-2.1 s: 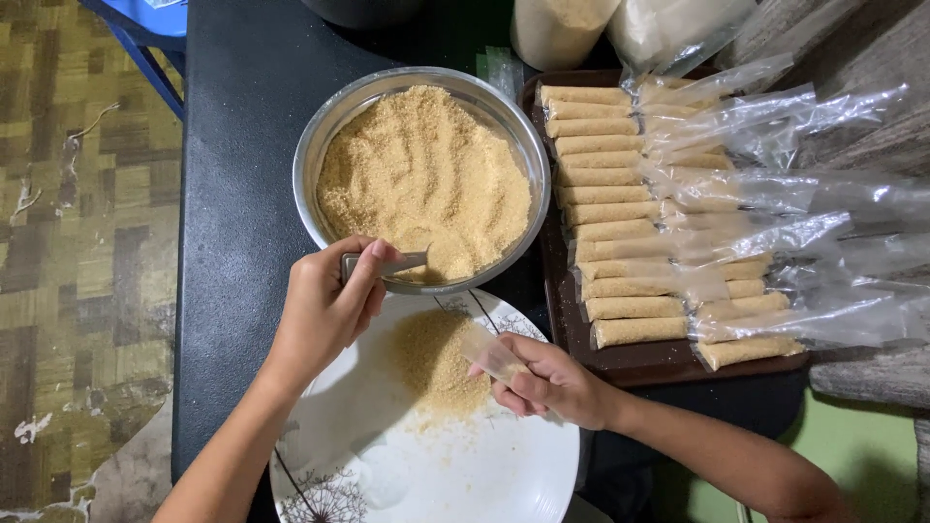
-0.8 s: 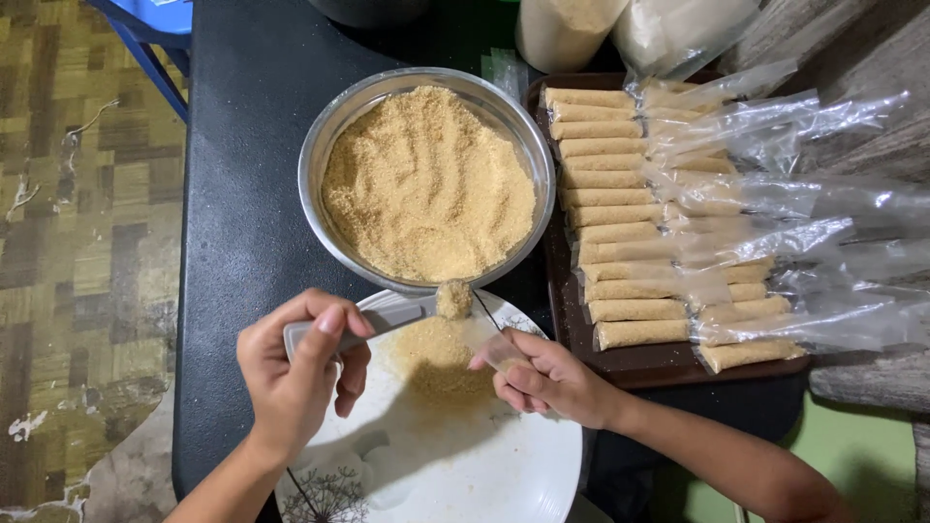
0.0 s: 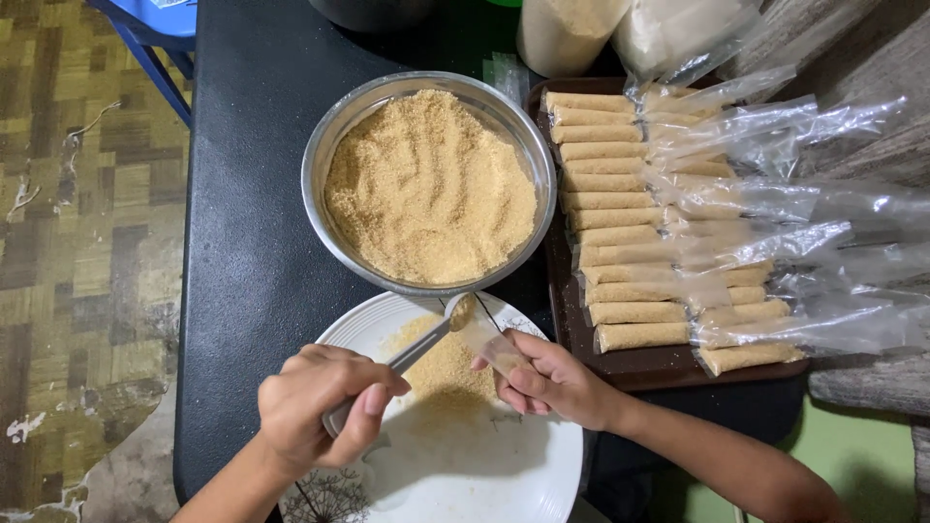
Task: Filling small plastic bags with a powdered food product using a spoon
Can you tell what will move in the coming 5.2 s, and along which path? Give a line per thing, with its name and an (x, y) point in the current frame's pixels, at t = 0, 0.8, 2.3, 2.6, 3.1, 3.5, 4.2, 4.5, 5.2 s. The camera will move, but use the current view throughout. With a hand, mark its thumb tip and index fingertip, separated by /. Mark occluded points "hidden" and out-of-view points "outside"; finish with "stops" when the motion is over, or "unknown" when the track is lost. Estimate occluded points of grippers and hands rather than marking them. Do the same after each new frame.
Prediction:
gray measuring spoon: (407, 359) (430, 379) (403, 265) (409, 271) (384, 262) (374, 273) (383, 352) (386, 359) (404, 382)
clear plastic bag with powder: (509, 359) (506, 359) (526, 384) (523, 381) (526, 378) (520, 376) (509, 369) stops
left hand: (379, 387)/(402, 390) (411, 454)/(415, 420) (392, 259)/(410, 279) (388, 252)/(411, 272) (352, 239)/(382, 257) (334, 256)/(363, 280) (340, 354)/(372, 375) (341, 369)/(374, 383) (376, 425)/(402, 416)
right hand: (513, 377)/(477, 367) (513, 376)/(477, 365) (516, 412)/(484, 384) (514, 407)/(488, 396) (537, 370)/(499, 400) (526, 370)/(486, 388) (523, 368)/(477, 379) (525, 367)/(479, 380) (524, 367)/(474, 369)

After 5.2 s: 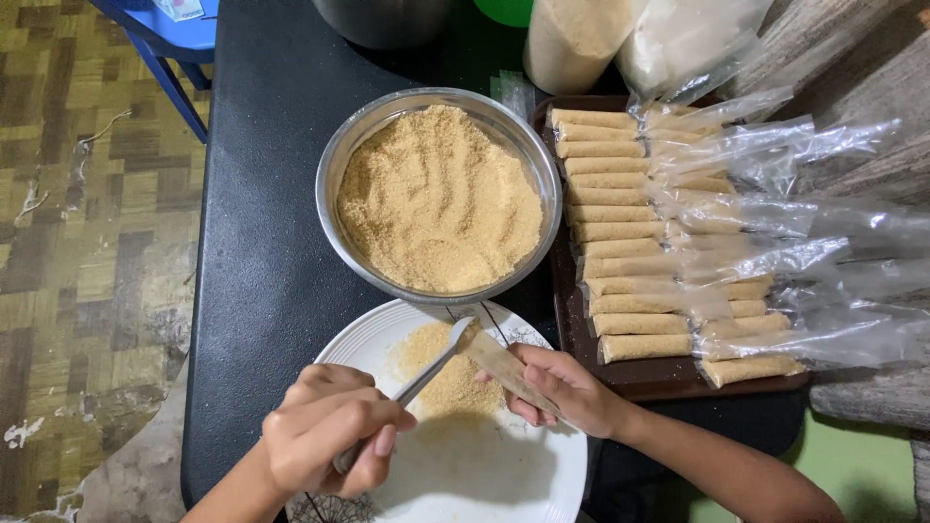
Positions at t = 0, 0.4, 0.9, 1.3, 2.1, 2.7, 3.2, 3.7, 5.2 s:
gray measuring spoon: (416, 385) (432, 391) (391, 386) (390, 377) (448, 416) (391, 303) (416, 278) (422, 287) (402, 367)
clear plastic bag with powder: (514, 375) (515, 379) (524, 389) (523, 391) (521, 388) (517, 400) (520, 424) (514, 407) (517, 383)
left hand: (389, 426)/(413, 418) (400, 482)/(416, 436) (347, 409)/(383, 425) (338, 391)/(374, 407) (435, 489)/(431, 461) (373, 332)/(392, 333) (409, 286)/(419, 280) (400, 273)/(426, 287) (351, 376)/(385, 389)
right hand: (530, 374)/(479, 376) (530, 375)/(481, 377) (535, 388)/(513, 395) (538, 392)/(494, 380) (537, 392)/(485, 378) (536, 422)/(513, 415) (517, 451)/(488, 423) (513, 431)/(475, 410) (530, 387)/(479, 384)

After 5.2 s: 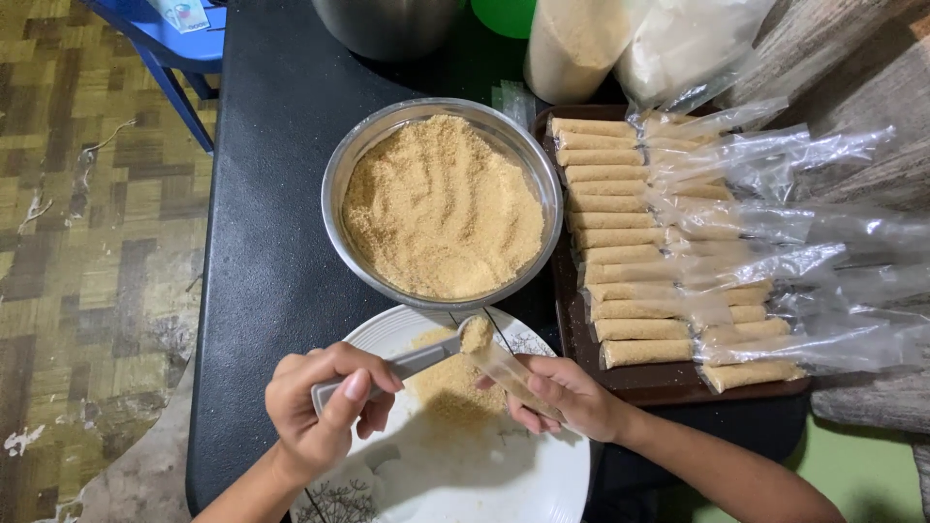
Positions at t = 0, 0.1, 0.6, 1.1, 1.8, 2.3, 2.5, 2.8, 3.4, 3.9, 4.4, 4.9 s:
gray measuring spoon: (408, 365) (408, 368) (414, 385) (429, 393) (447, 412) (400, 360) (395, 307) (407, 272) (424, 279) (427, 283) (382, 274) (408, 339)
clear plastic bag with powder: (520, 384) (519, 383) (517, 380) (519, 381) (521, 382) (531, 394) (554, 408) (559, 412) (562, 385) (540, 398) (535, 391) (533, 391)
left hand: (359, 373)/(392, 387) (363, 378)/(395, 391) (381, 412)/(412, 417) (393, 444)/(422, 427) (432, 496)/(434, 449) (366, 399)/(400, 399) (371, 328)/(395, 338) (406, 280)/(415, 273) (419, 277)/(438, 280) (408, 266)/(433, 282) (350, 262)/(385, 271) (363, 341)/(398, 354)
right hand: (532, 387)/(483, 385) (532, 386)/(482, 384) (533, 384)/(482, 381) (535, 384)/(482, 381) (534, 380)/(481, 377) (550, 409)/(524, 406) (568, 435)/(534, 410) (542, 437)/(513, 412) (556, 404)/(524, 399) (538, 400)/(489, 390) (539, 383)/(487, 386) (534, 382)/(484, 380)

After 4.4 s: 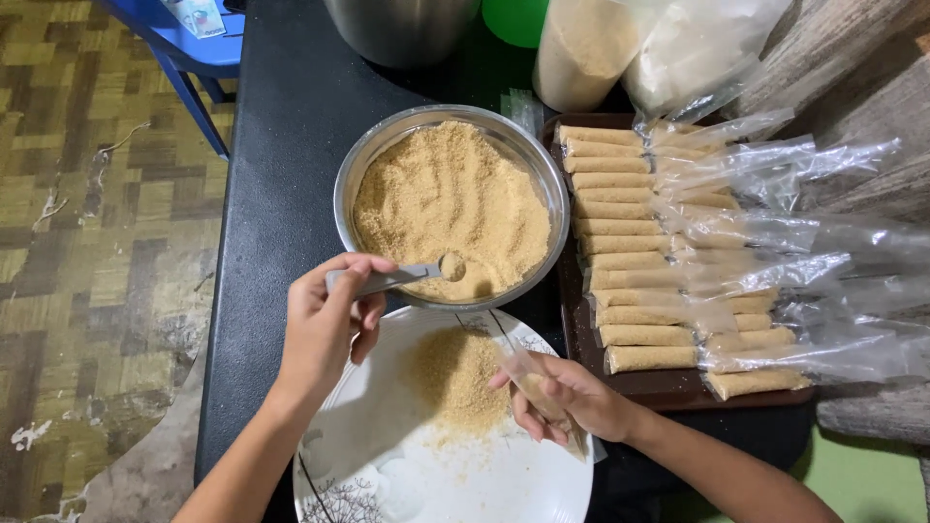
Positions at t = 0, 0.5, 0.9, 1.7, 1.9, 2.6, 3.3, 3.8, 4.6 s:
gray measuring spoon: (394, 276) (419, 339) (425, 359) (439, 385) (438, 394) (451, 402) (460, 409) (411, 370) (390, 341)
clear plastic bag with powder: (542, 395) (539, 395) (539, 394) (537, 393) (536, 393) (537, 396) (537, 398) (560, 406) (616, 406)
left hand: (362, 264)/(396, 273) (376, 340)/(409, 354) (387, 375)/(420, 379) (406, 412)/(440, 407) (408, 430)/(442, 412) (433, 478)/(448, 427) (450, 481)/(451, 439) (374, 410)/(416, 408) (361, 367)/(394, 362)
right hand: (546, 386)/(494, 389) (541, 386)/(491, 383) (540, 385)/(487, 378) (540, 388)/(487, 379) (539, 391)/(487, 379) (540, 392)/(488, 381) (540, 392)/(488, 383) (555, 441)/(555, 424) (714, 338)/(675, 374)

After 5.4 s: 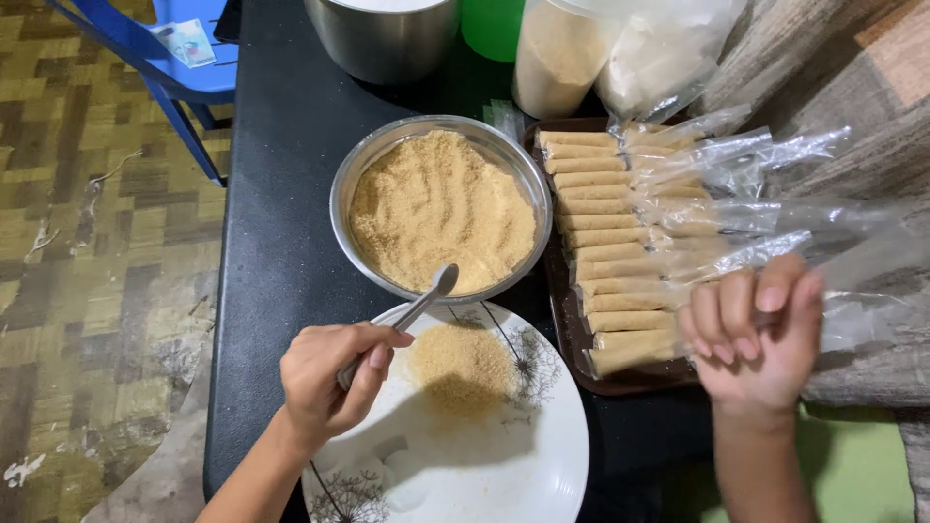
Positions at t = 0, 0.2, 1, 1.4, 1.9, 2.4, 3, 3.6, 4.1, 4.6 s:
gray measuring spoon: (404, 321) (405, 325) (410, 314) (410, 310) (423, 311) (418, 322) (406, 327) (407, 340) (408, 342) (398, 389)
empty clear plastic bag: hidden hidden hidden hidden hidden hidden hidden (577, 315) (658, 339) (639, 335)
small bunch of empty clear plastic bags: hidden hidden hidden hidden hidden hidden hidden (563, 291) (672, 396) (648, 389)
left hand: (380, 345)/(407, 343) (384, 348)/(408, 346) (386, 335)/(411, 334) (386, 335)/(415, 327) (401, 327)/(422, 329) (394, 330)/(414, 336) (385, 336)/(402, 343) (379, 320)/(367, 368) (379, 319)/(399, 355) (372, 328)/(410, 388)
right hand: (820, 285)/(768, 318) (813, 313)/(767, 325) (683, 298)/(711, 266) (545, 286)/(553, 274) (566, 281)/(563, 277) (567, 270)/(556, 272) (534, 282)/(542, 277) (585, 321)/(587, 311) (648, 312)/(645, 300) (631, 296)/(628, 287)

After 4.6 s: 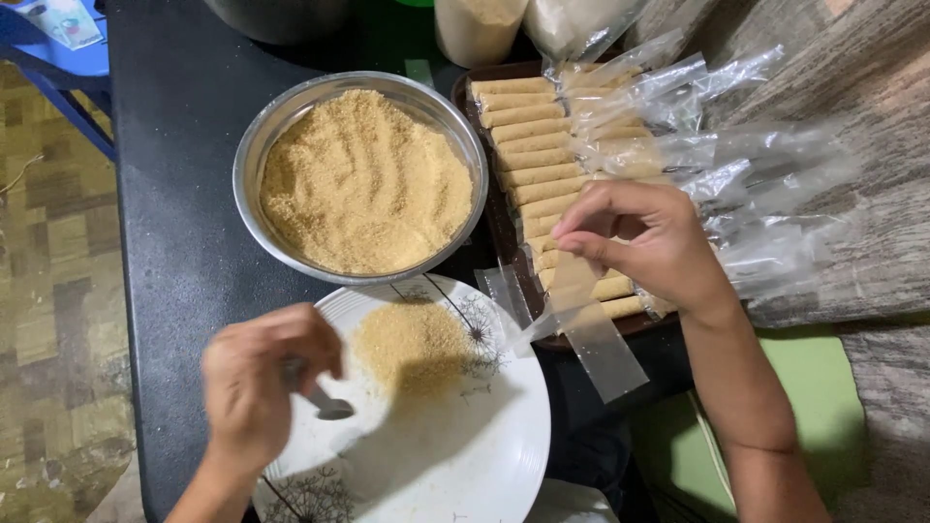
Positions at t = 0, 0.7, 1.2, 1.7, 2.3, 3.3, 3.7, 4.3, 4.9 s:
gray measuring spoon: (312, 389) (375, 341) (410, 294) (453, 236) (324, 353) (337, 392) (336, 382) hidden hidden
empty clear plastic bag: (575, 291) (543, 274) (763, 162) (621, 277) (540, 202) (562, 298) (561, 439) (507, 376) (496, 358)
small bunch of empty clear plastic bags: (589, 346) (519, 311) (523, 269) (526, 268) (496, 226) (462, 261) stops
left hand: (264, 327)/(333, 384) (506, 341)/(509, 334) (506, 278)/(511, 284) (522, 225)/(528, 227) (384, 301)/(417, 278) (339, 289)/(384, 268) (343, 289)/(389, 279) (427, 347)/(419, 347) (412, 328)/(402, 332)
right hand: (564, 250)/(560, 240) (534, 232)/(533, 228) (740, 116)/(710, 93) (539, 249)/(560, 252) (485, 149)/(481, 151) (529, 230)/(478, 239) (511, 383)/(532, 412) (433, 364)/(435, 356) (436, 345)/(428, 338)

